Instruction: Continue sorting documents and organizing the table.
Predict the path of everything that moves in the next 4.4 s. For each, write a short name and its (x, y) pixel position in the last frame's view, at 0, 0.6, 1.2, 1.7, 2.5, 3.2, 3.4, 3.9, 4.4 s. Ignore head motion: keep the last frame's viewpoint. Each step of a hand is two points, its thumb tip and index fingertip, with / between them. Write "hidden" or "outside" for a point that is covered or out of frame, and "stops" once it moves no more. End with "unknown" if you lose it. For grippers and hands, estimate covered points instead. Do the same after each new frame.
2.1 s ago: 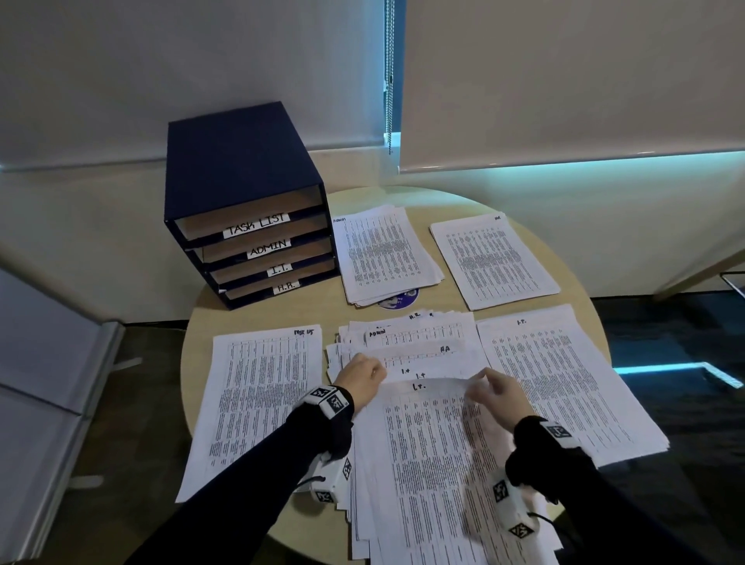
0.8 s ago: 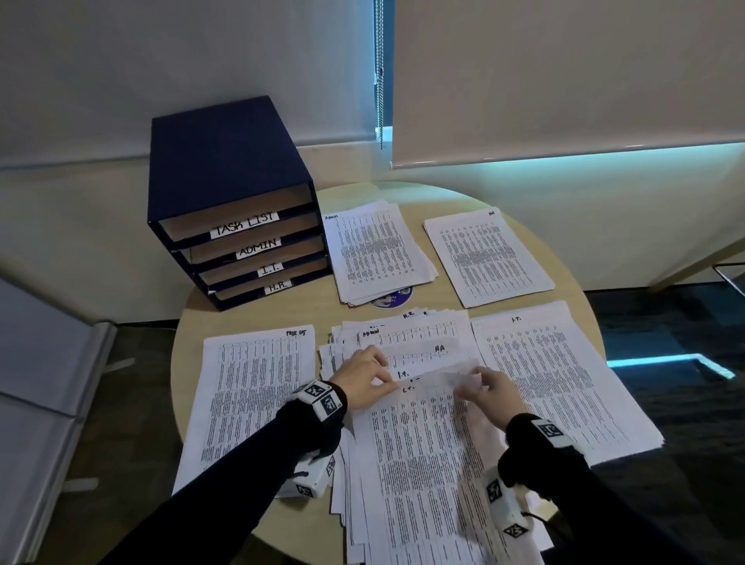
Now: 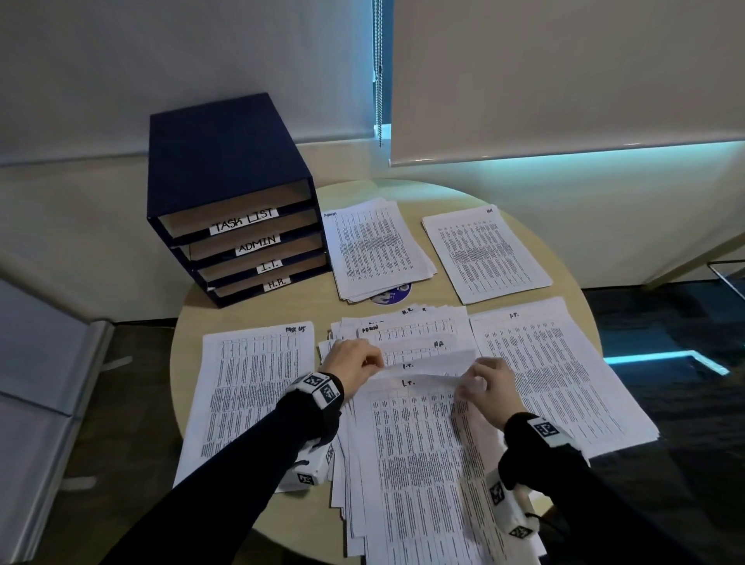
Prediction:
left hand: (380, 365)/(381, 365) (377, 380)/(375, 376) (380, 356)/(385, 337) (365, 384)/(386, 369) (382, 379)/(391, 371) (377, 389)/(397, 373) (373, 393)/(394, 371) (375, 361)/(378, 351) (385, 372)/(378, 373)
right hand: (457, 394)/(463, 391) (457, 393)/(463, 383) (455, 388)/(464, 392) (466, 396)/(471, 400) (467, 397)/(470, 385) (469, 394)/(478, 377) stops

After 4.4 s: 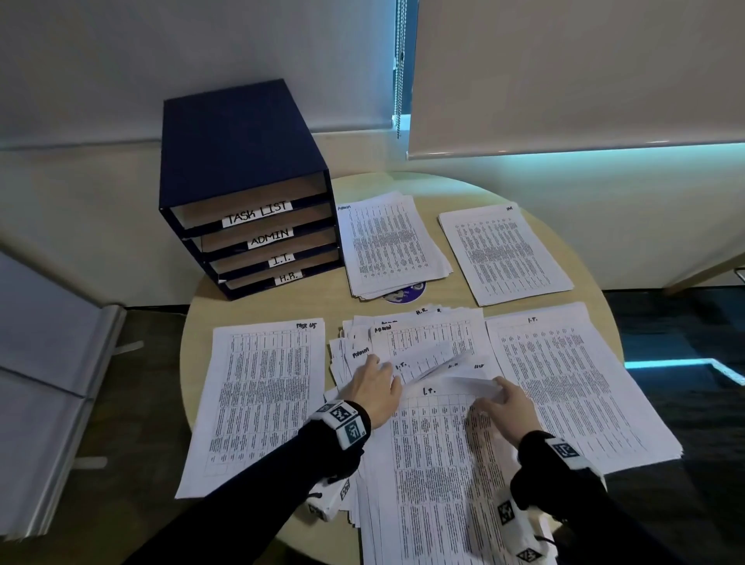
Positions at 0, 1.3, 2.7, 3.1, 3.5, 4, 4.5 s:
bunch of printed sheets marked I.T.: (448, 475) (430, 450) (464, 439) (430, 453) (426, 439) stops
left hand: (398, 375)/(389, 375) (396, 333)/(393, 331) (385, 328)/(381, 332) (394, 329)/(390, 333) (387, 324)/(391, 324) (393, 336)/(380, 340) (392, 352)/(395, 355)
right hand: (478, 402)/(495, 380) (475, 394)/(480, 384) (518, 352)/(513, 343) (472, 392)/(470, 376) (466, 377)/(466, 365) (457, 373)/(461, 367) (458, 368)/(461, 361)

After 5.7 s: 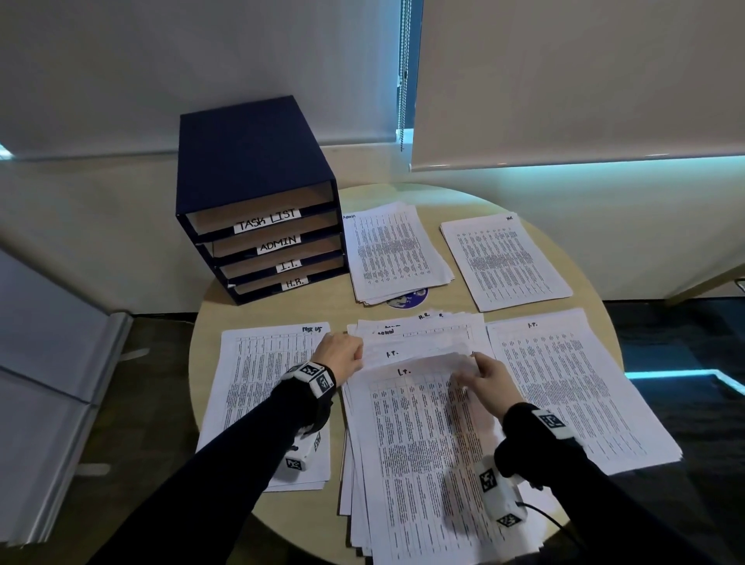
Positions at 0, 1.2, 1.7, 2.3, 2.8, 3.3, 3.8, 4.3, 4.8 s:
bunch of printed sheets marked I.T.: (431, 452) (429, 459) (428, 457) (429, 461) (432, 460) (428, 431) (426, 311) (411, 309) (408, 313)
left hand: (359, 359)/(357, 358) (351, 359)/(352, 350) (367, 351)/(364, 351) (354, 361)/(348, 353) (375, 369)/(376, 372) (396, 353)/(368, 337) (372, 282)/(367, 270) (350, 276)/(348, 267) (372, 321)/(346, 320)
right hand: (453, 377)/(463, 380) (459, 384)/(461, 388) (458, 381)/(464, 376) (460, 388)/(464, 387) (464, 384)/(469, 385) (480, 369)/(486, 361) (479, 295)/(481, 283) (458, 298)/(454, 292) (441, 344)/(455, 329)

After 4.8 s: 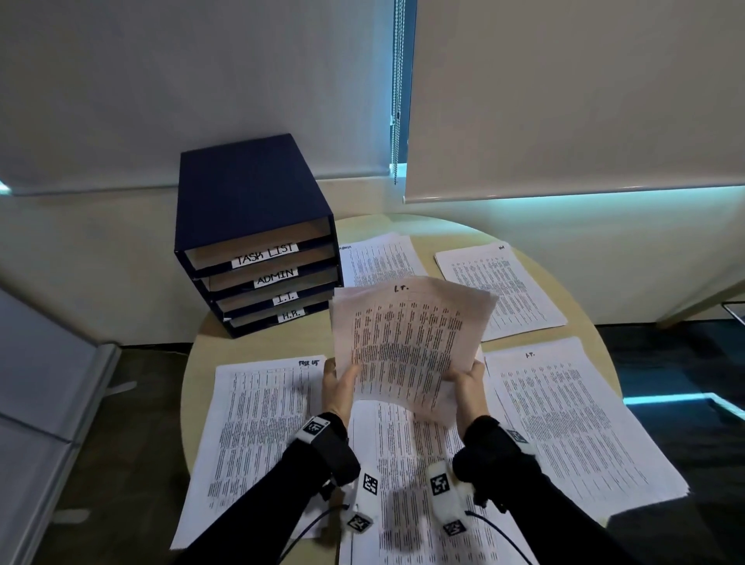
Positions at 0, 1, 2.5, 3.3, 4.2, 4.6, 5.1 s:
bunch of printed sheets marked I.T.: (407, 347) (563, 414) (577, 418) stops
bunch of printed sheets marked H.R.: (413, 487) (413, 487) (432, 492) (437, 498) stops
left hand: (371, 356)/(344, 354) (402, 432)/(394, 383) (391, 413)/(389, 415) (392, 416)/(388, 415) (391, 406)/(390, 408) (400, 397)/(394, 400) (395, 394)/(396, 396)
right hand: (440, 377)/(454, 362) (622, 418)/(628, 419) (457, 421)/(464, 423) (464, 422)/(469, 426) (467, 429)/(479, 433) (470, 432)/(480, 436) (474, 431)/(484, 435)

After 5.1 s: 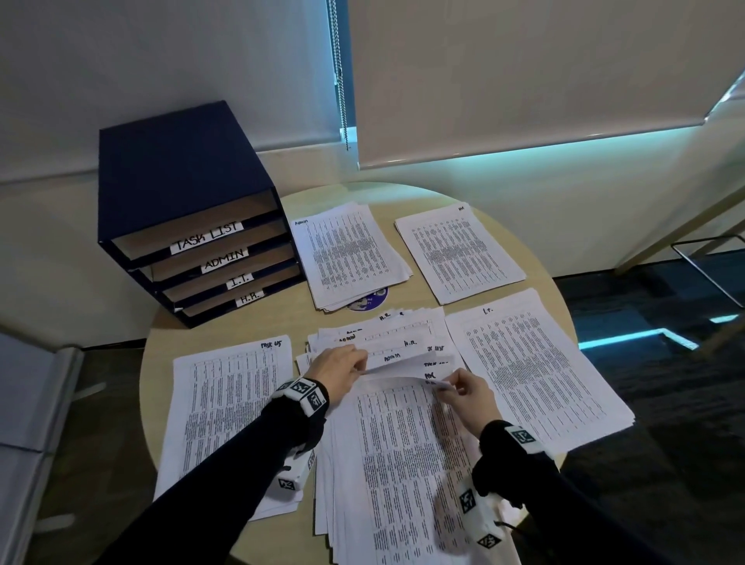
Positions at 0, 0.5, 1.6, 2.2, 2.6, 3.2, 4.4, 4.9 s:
bunch of printed sheets marked H.R.: (407, 461) (407, 460) (407, 459) (405, 462) (405, 466) (405, 472) (414, 443) (400, 446)
single printed sheet marked H.R.: hidden hidden hidden (405, 364) (399, 370) (391, 385) (330, 255) (400, 443)
left hand: (359, 365)/(360, 367) (365, 364)/(361, 377) (369, 348)/(373, 340) (375, 367)/(374, 356) (382, 371)/(379, 369) (361, 414)/(378, 402) (265, 186)/(266, 175) (355, 349)/(352, 350)
right hand: (438, 392)/(447, 395) (435, 388)/(444, 392) (431, 384)/(442, 389) (431, 384)/(442, 392) (432, 389)/(442, 396) (437, 407)/(442, 404) (468, 377)/(480, 368) (430, 386)/(432, 356)

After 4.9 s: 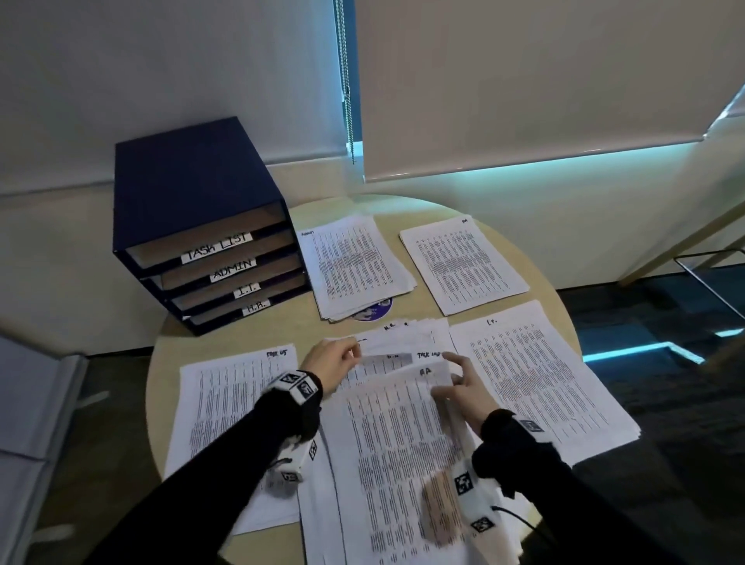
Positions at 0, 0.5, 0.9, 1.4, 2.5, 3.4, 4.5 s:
bunch of printed sheets marked H.R.: (405, 457) (392, 463) (393, 463) (393, 471) (395, 454) (416, 444) (414, 448)
single printed sheet marked H.R.: (405, 454) (392, 463) (393, 463) (393, 471) (395, 454) (416, 447) (414, 450)
left hand: (360, 359)/(357, 360) (353, 351)/(359, 358) (366, 372)/(358, 372) (370, 379)/(361, 384) (371, 344)/(372, 356) (399, 326)/(397, 328) (382, 339)/(384, 339)
right hand: (435, 397)/(437, 367) (416, 399)/(415, 396) (416, 398)/(427, 392) (416, 400)/(414, 391) (419, 385)/(434, 388) (442, 388)/(455, 393) (438, 393)/(453, 395)

